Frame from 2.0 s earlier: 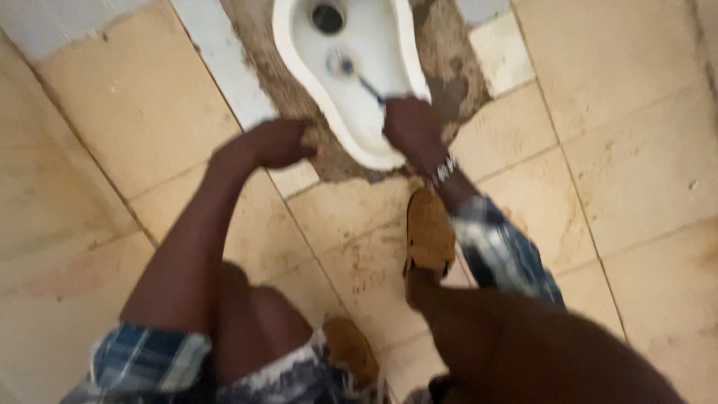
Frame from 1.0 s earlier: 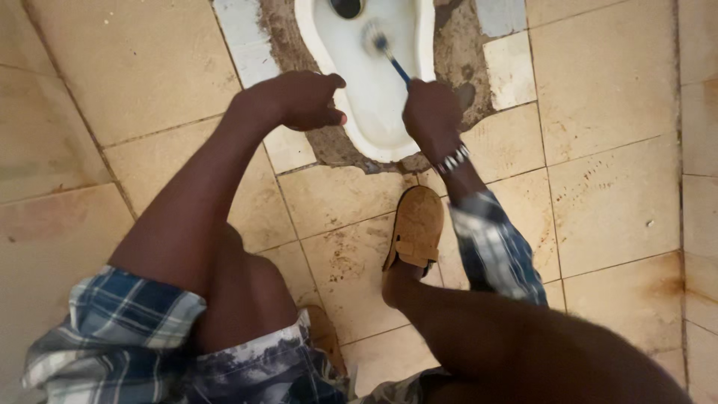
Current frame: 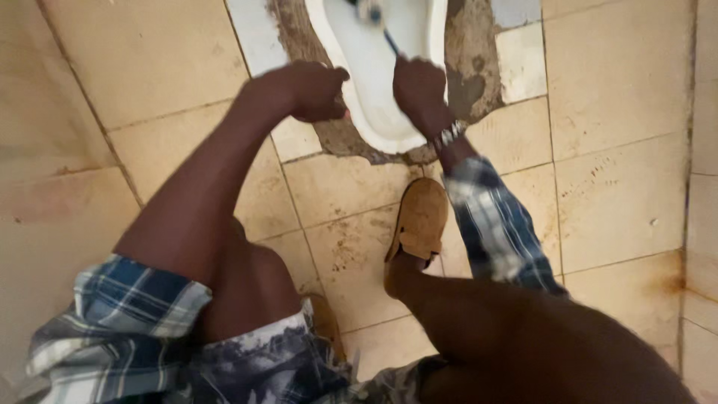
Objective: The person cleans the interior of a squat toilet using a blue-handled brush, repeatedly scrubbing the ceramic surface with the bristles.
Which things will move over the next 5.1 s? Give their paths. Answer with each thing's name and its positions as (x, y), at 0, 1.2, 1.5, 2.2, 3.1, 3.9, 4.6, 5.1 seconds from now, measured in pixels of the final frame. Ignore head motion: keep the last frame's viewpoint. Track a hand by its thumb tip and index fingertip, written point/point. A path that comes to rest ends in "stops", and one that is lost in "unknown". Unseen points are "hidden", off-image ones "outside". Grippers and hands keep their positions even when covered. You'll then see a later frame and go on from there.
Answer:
blue-handled toilet brush: (392, 44) (410, 90) (413, 89) (414, 78) (408, 65) (402, 89) (408, 53) (380, 31)
left hand: (345, 115)/(340, 81) (348, 120)/(344, 81) (349, 122)/(348, 83) (348, 123)/(340, 93) (345, 111)/(342, 82) (342, 112)/(339, 80) (334, 120)/(332, 87) (322, 126)/(318, 91)
right hand: (405, 92)/(407, 88) (445, 67)/(433, 108) (420, 97)/(417, 113) (430, 77)/(430, 101) (417, 57)/(419, 91) (421, 80)/(406, 99) (433, 33)/(424, 60) (386, 31)/(379, 53)

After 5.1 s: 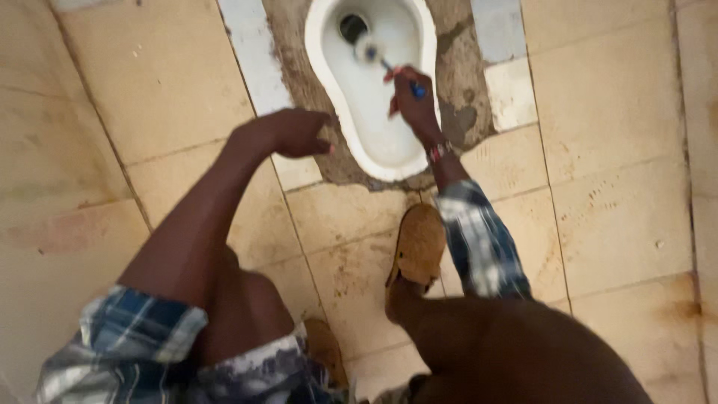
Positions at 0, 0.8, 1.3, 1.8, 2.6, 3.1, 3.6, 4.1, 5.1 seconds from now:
blue-handled toilet brush: (390, 68) (398, 69) (395, 70) (401, 86) (395, 84) (398, 71) (397, 85) (405, 79) (402, 101)
left hand: (334, 151)/(332, 120) (342, 140)/(345, 106) (341, 149)/(346, 116) (337, 146)/(335, 116) (338, 148)/(335, 123) (341, 146)/(342, 121) (349, 149)/(346, 120) (345, 149)/(346, 120) (345, 157)/(347, 124)
right hand: (396, 69)/(389, 87) (397, 67)/(393, 78) (381, 94)/(389, 98) (376, 108)/(390, 111) (376, 103)/(391, 112) (386, 88)/(400, 99) (393, 89)/(404, 102) (394, 106)/(409, 110) (385, 120)/(400, 120)

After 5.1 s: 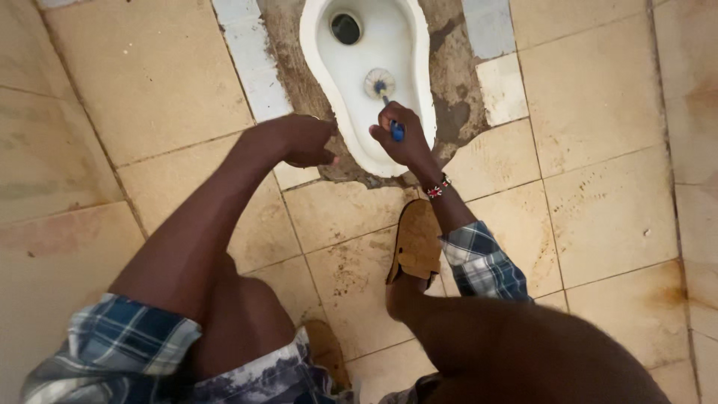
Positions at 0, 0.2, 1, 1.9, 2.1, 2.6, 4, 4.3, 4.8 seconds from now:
blue-handled toilet brush: (387, 103) (392, 88) (384, 107) (388, 124) (377, 102) (394, 80) (383, 71) (392, 84) (376, 64)
left hand: (333, 163)/(333, 130) (333, 158)/(327, 131) (346, 150)/(330, 137) (335, 153)/(333, 127) (335, 152)/(330, 128) (335, 156)/(328, 125) (331, 157)/(327, 124) (336, 158)/(329, 132) (344, 157)/(344, 131)
right hand: (372, 123)/(387, 122) (380, 107)/(397, 111) (369, 128)/(392, 135) (385, 134)/(403, 148) (361, 123)/(381, 131) (387, 87)/(395, 80) (371, 106)/(375, 96) (374, 110)/(389, 102) (360, 99)/(381, 102)

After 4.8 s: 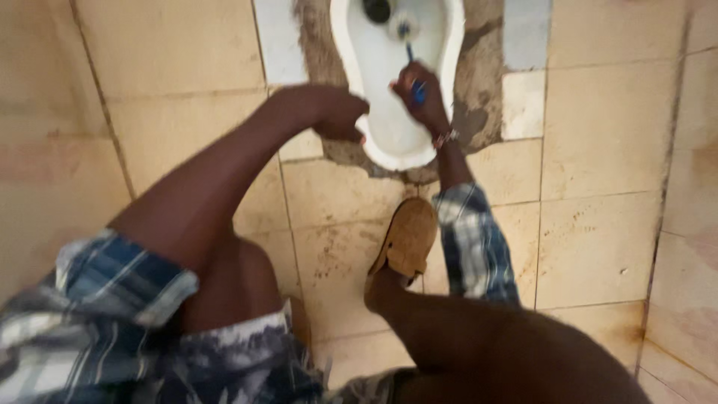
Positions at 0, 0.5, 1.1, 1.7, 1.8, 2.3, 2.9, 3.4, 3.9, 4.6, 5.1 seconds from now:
blue-handled toilet brush: (411, 56) (415, 89) (400, 105) (415, 162) (414, 158) (417, 143) (415, 141) (430, 130) (419, 140) (423, 142) (415, 121)
left hand: (364, 145)/(366, 119) (365, 134)/(364, 100) (364, 145)/(363, 114) (362, 144)/(360, 116) (364, 145)/(362, 115) (362, 146)/(363, 117) (357, 144)/(357, 115) (357, 145)/(353, 122) (354, 143)/(343, 122) (351, 142)/(352, 114) (350, 144)/(352, 115)
right hand: (387, 89)/(408, 96) (408, 103)/(426, 121) (383, 134)/(404, 143) (420, 166)/(445, 185) (416, 165)/(439, 182) (408, 154)/(420, 172) (408, 163)/(428, 177) (432, 138)/(447, 149) (410, 155)/(431, 170) (425, 145)/(439, 164) (400, 137)/(424, 153)

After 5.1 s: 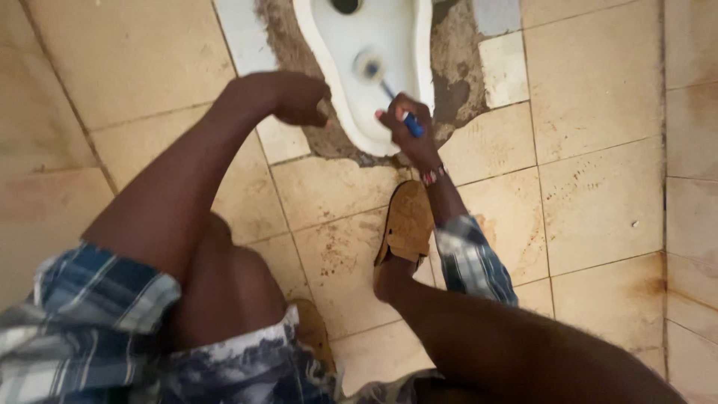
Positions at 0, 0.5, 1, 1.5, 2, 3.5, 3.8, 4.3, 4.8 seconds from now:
blue-handled toilet brush: (389, 93) (396, 108) (385, 109) (386, 86) (398, 99) (431, 125) (387, 89) (361, 74) (378, 80)
left hand: (328, 127)/(327, 99) (328, 125)/(324, 98) (329, 125)/(331, 90) (327, 129)/(322, 95) (325, 121)/(322, 88) (323, 127)/(319, 94) (320, 127)/(317, 93) (322, 127)/(320, 97) (320, 122)/(318, 87)
right hand: (377, 113)/(403, 124) (394, 110)/(420, 130) (374, 125)/(391, 137) (360, 108)/(381, 120) (393, 105)/(410, 117) (482, 129)/(484, 118) (419, 113)/(427, 115) (392, 98)/(402, 101) (408, 100)/(415, 101)

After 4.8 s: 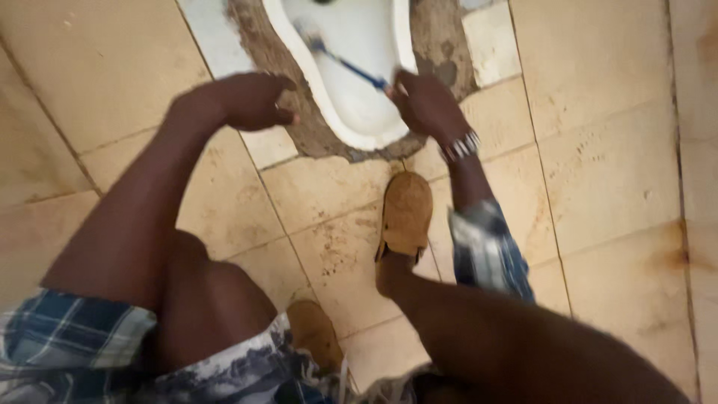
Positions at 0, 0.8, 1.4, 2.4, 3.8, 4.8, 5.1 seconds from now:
blue-handled toilet brush: (356, 71) (358, 72) (371, 73) (349, 41) (365, 104) (373, 108) (369, 112)
left hand: (296, 120)/(293, 83) (298, 114)/(291, 77) (306, 116)/(303, 82) (295, 103)/(300, 44) (275, 120)/(272, 80) (291, 120)/(284, 87) (288, 117)/(278, 86)
right hand: (388, 89)/(397, 90) (392, 94)/(396, 90) (403, 86)/(411, 87) (367, 71)/(371, 62) (382, 142)/(381, 112) (404, 145)/(397, 117) (408, 144)/(399, 126)

